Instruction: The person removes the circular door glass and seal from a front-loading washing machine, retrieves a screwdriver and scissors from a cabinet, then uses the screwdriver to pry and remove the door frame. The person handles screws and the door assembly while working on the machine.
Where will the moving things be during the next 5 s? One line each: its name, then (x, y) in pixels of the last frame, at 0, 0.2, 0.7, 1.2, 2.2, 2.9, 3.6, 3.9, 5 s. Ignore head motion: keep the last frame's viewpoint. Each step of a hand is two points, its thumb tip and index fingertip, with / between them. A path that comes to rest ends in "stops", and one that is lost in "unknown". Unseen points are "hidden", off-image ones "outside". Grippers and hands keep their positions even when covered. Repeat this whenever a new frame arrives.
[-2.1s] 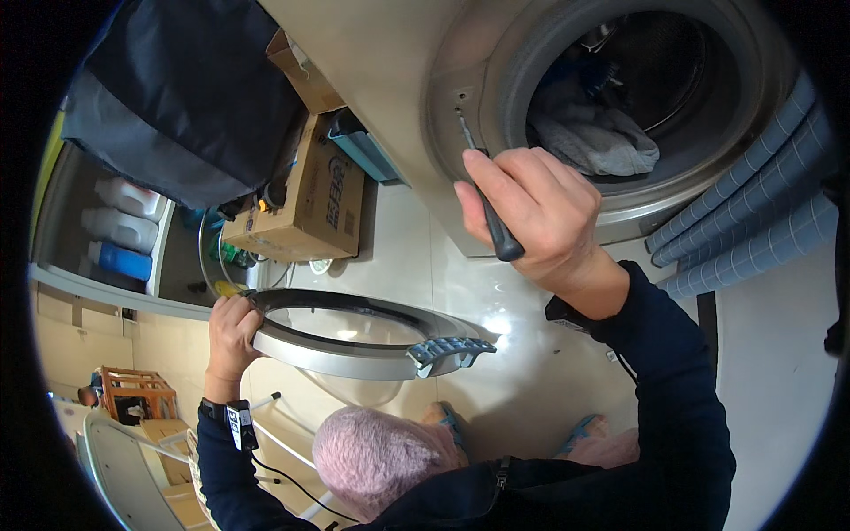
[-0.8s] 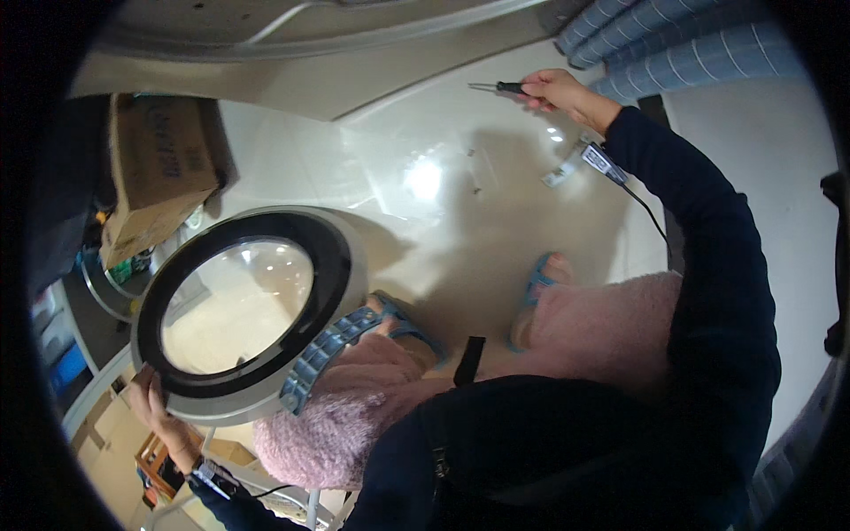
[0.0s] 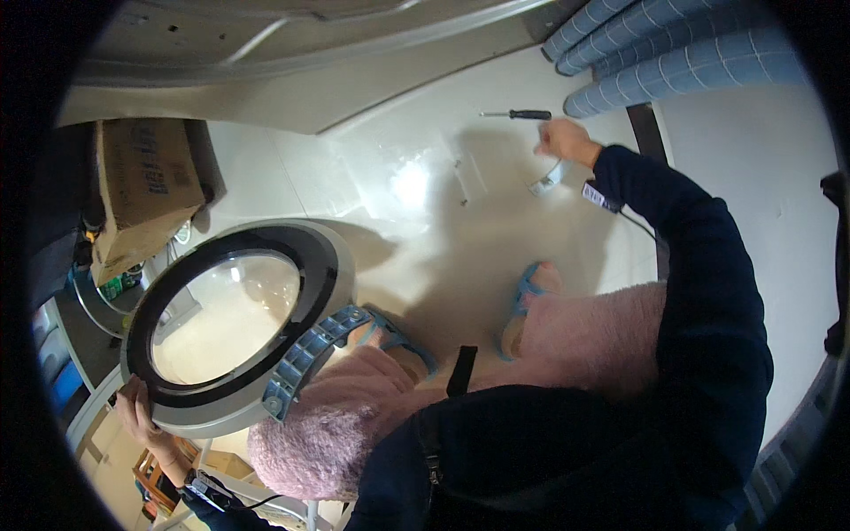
round washing machine door: (234, 325) (229, 327) (216, 332) (218, 333) (230, 322) (227, 312) (220, 308) stops
small metal screw: hidden (548, 140) hidden hidden hidden (463, 168) (461, 172) hidden hidden
left hand: (149, 397)/(137, 383) (155, 396)/(143, 383) (154, 385)/(145, 381) (149, 383)/(139, 377) (143, 386)/(134, 374) (139, 376)/(128, 369) (159, 358)/(125, 357) (170, 357)/(125, 355) (134, 351)/(135, 337)
right hand: (540, 149)/(549, 142) (547, 163)/(556, 155) (546, 160)/(549, 157) (506, 159)/(507, 165) (490, 156)/(493, 168) (475, 150)/(465, 160) (451, 166)/(450, 153) (381, 227)/(351, 186) (319, 235)/(319, 253)

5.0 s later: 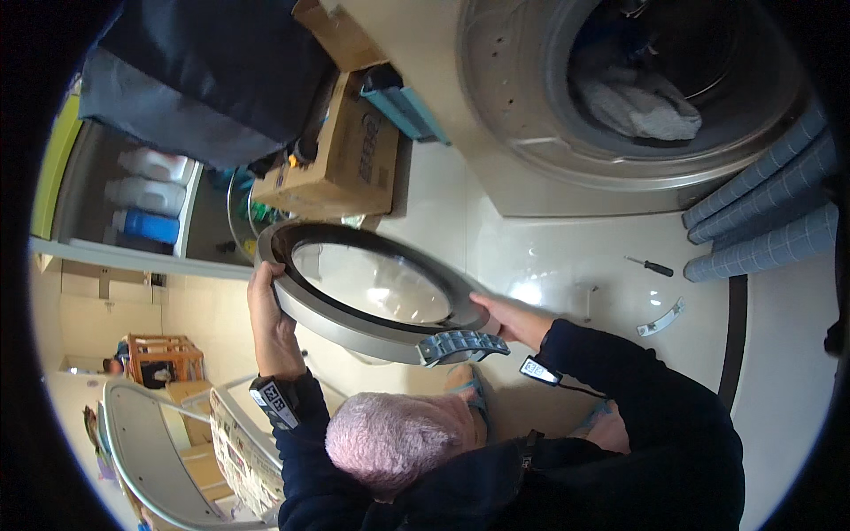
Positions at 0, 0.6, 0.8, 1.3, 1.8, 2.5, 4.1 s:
round washing machine door: (372, 289) (387, 304) (389, 310) (393, 310) (396, 305) (392, 319) (392, 319)
left hand: (274, 264)/(281, 257) (294, 342)/(298, 324) (309, 368)/(316, 344) (332, 374)/(350, 363) (338, 374)/(356, 368) (389, 391)/(412, 363) (416, 499)/(420, 493)
right hand: (472, 294)/(461, 309) (483, 283)/(481, 284) (472, 283)/(480, 279) (455, 282)/(467, 273) (451, 281)/(468, 265) (594, 337)/(575, 319) (615, 466)/(616, 457)

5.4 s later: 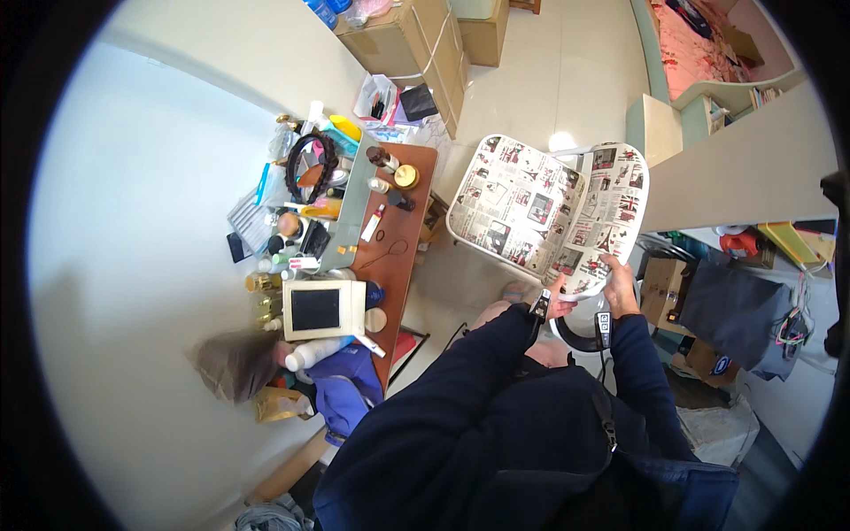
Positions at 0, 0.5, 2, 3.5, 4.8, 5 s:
white folding chair with newspaper print: (547, 215) (542, 141) (526, 143) outside hidden hidden
left hand: (560, 271)/(573, 291) (562, 212)/(579, 230) (530, 228)/(528, 248) outside outside outside
right hand: (601, 258)/(603, 245) (595, 179)/(594, 172) (644, 31)/(645, 36) outside/(645, 1) outside outside

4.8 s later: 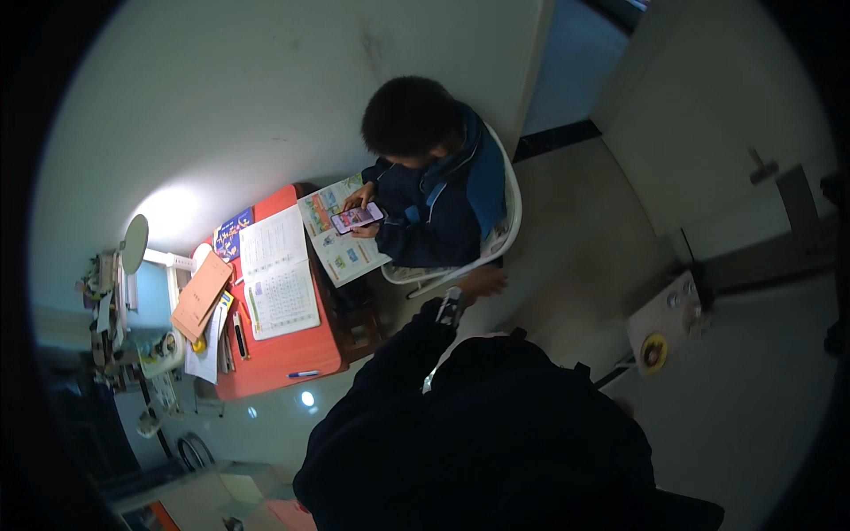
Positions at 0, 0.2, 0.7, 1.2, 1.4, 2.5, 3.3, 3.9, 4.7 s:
left hand: (504, 273)/(505, 280) (572, 221)/(569, 230) (573, 151)/(572, 158) (582, 46)/(578, 55) (573, 39)/(571, 45) outside/(515, 2) (583, 6)/(581, 11) (679, 31)/(677, 35) (743, 65)/(745, 69)
right hand: (607, 406)/(611, 408) (632, 391)/(631, 397) (690, 254)/(692, 262) (611, 78)/(607, 83) (613, 57)/(610, 62) (631, 51)/(630, 54) (664, 54)/(663, 56) (703, 48)/(704, 52) (685, 39)/(682, 42)

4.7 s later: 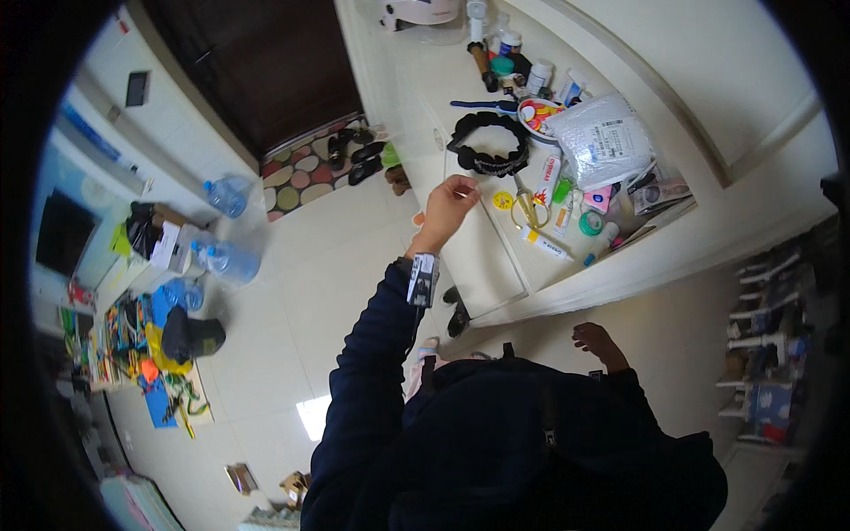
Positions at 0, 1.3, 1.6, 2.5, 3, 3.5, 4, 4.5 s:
gold-handled scissors: (534, 219) (494, 216) hidden hidden (264, 360) (225, 265) (225, 180) (252, 113)
left hand: (477, 196)/(473, 188) (493, 222)/(490, 213) (443, 309)/(428, 309) (482, 350)/(473, 348) (260, 352)/(261, 350) (222, 245)/(222, 259) (226, 164)/(223, 175) (255, 108)/(249, 113)
right hand: (574, 331)/(573, 330) (562, 391)/(560, 391) (556, 441)/(555, 445) (582, 405)/(580, 405) (430, 308)/(430, 303) (364, 45)/(363, 40) outside outside

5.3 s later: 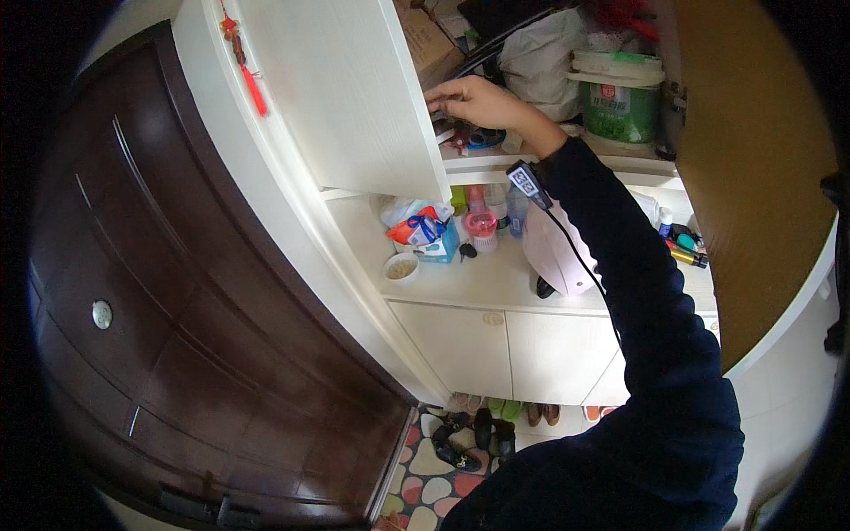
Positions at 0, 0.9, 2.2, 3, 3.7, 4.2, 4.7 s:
gold-handled scissors: hidden hidden (755, 385) (778, 278) (729, 205) (674, 135) (615, 151)
red-handled screwdriver: hidden hidden hidden hidden (771, 218) (711, 152) (634, 128)
left hand: (390, 520)/(394, 524) (395, 520)/(393, 516) (760, 390)/(754, 389) (780, 275)/(778, 276) (724, 199)/(727, 202) (668, 135)/(675, 139) (614, 151)/(618, 153)
right hand: (449, 108)/(433, 104) (543, 86)/(548, 82) unknown

